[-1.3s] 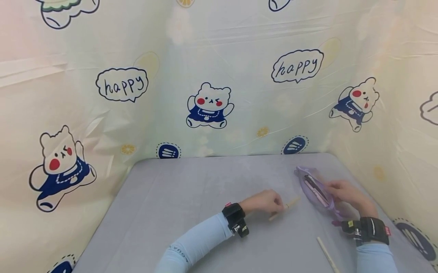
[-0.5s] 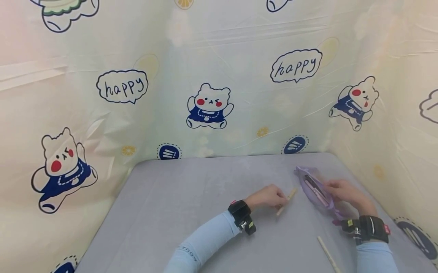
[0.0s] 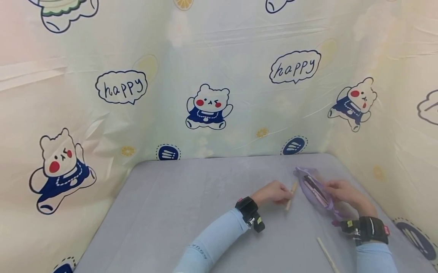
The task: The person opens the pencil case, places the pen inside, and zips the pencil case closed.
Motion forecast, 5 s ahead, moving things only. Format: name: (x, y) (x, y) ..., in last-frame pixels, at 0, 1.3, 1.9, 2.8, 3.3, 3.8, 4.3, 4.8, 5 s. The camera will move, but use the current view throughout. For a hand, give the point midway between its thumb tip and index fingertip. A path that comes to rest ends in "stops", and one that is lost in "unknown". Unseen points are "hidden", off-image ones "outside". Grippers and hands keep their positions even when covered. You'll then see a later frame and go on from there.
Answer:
pale yellow pen: (292, 196) (299, 191) (305, 190) (314, 189) stops
left hand: (286, 200) (294, 193) (301, 191) (306, 192) (304, 191) (309, 196) (313, 206) (318, 231) (320, 239)

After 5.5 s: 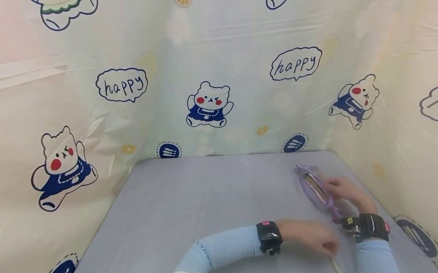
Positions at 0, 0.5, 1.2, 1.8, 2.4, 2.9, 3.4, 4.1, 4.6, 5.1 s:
cream white pen: (331, 259) (331, 259) (335, 264) (337, 267) (334, 255) (330, 224) (318, 206) (303, 196) (298, 192) (300, 189)
left hand: (327, 256) (330, 267) (333, 271) (331, 269) (319, 250) (318, 227) (311, 210) (297, 198) (293, 193) (295, 190)

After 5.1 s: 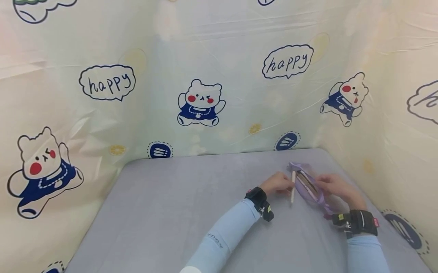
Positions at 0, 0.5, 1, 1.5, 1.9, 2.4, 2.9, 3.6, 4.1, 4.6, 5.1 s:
cream white pen: (293, 187) (297, 186) (300, 186) (305, 185) stops
left hand: (288, 188) (291, 185) (295, 185) (298, 185) (294, 187) (294, 190) (304, 200) (327, 220) (327, 226) (328, 230) (322, 219)

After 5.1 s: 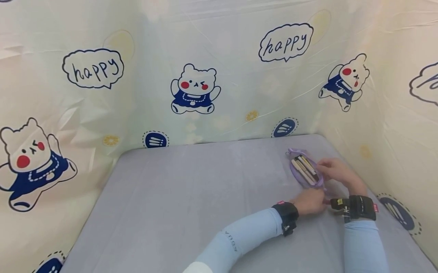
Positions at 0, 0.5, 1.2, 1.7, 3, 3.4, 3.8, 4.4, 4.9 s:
magenta pen: (327, 202) (327, 202) (319, 199) (304, 195) (283, 167) (289, 167) (298, 164) (308, 167) (308, 167)
left hand: (318, 206) (315, 206) (296, 202) (280, 198) (267, 177) (274, 177) (288, 173) (290, 181) (300, 187)

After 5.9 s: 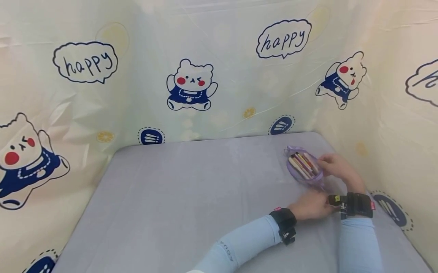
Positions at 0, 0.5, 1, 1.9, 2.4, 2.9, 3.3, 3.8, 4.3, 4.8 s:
brown pen: hidden hidden hidden hidden hidden (333, 208) (321, 205) (306, 199) (297, 188) (289, 178)
left hand: (327, 209) (327, 216) (332, 213) (328, 224) (328, 224) (316, 218) (303, 212) (286, 205) (279, 195) (271, 187)

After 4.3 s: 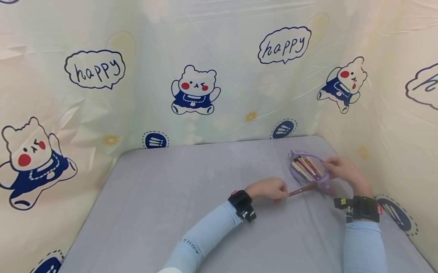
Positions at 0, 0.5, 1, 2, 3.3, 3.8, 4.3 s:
brown pen: (300, 190) (291, 181) (287, 170) (300, 168) (304, 169) stops
left hand: (281, 198) (274, 189) (278, 180) (296, 177) (287, 167) (277, 161) (278, 157)
right hand: (318, 166) (317, 166) (316, 166) (313, 166) (312, 167) (308, 170) (306, 170)

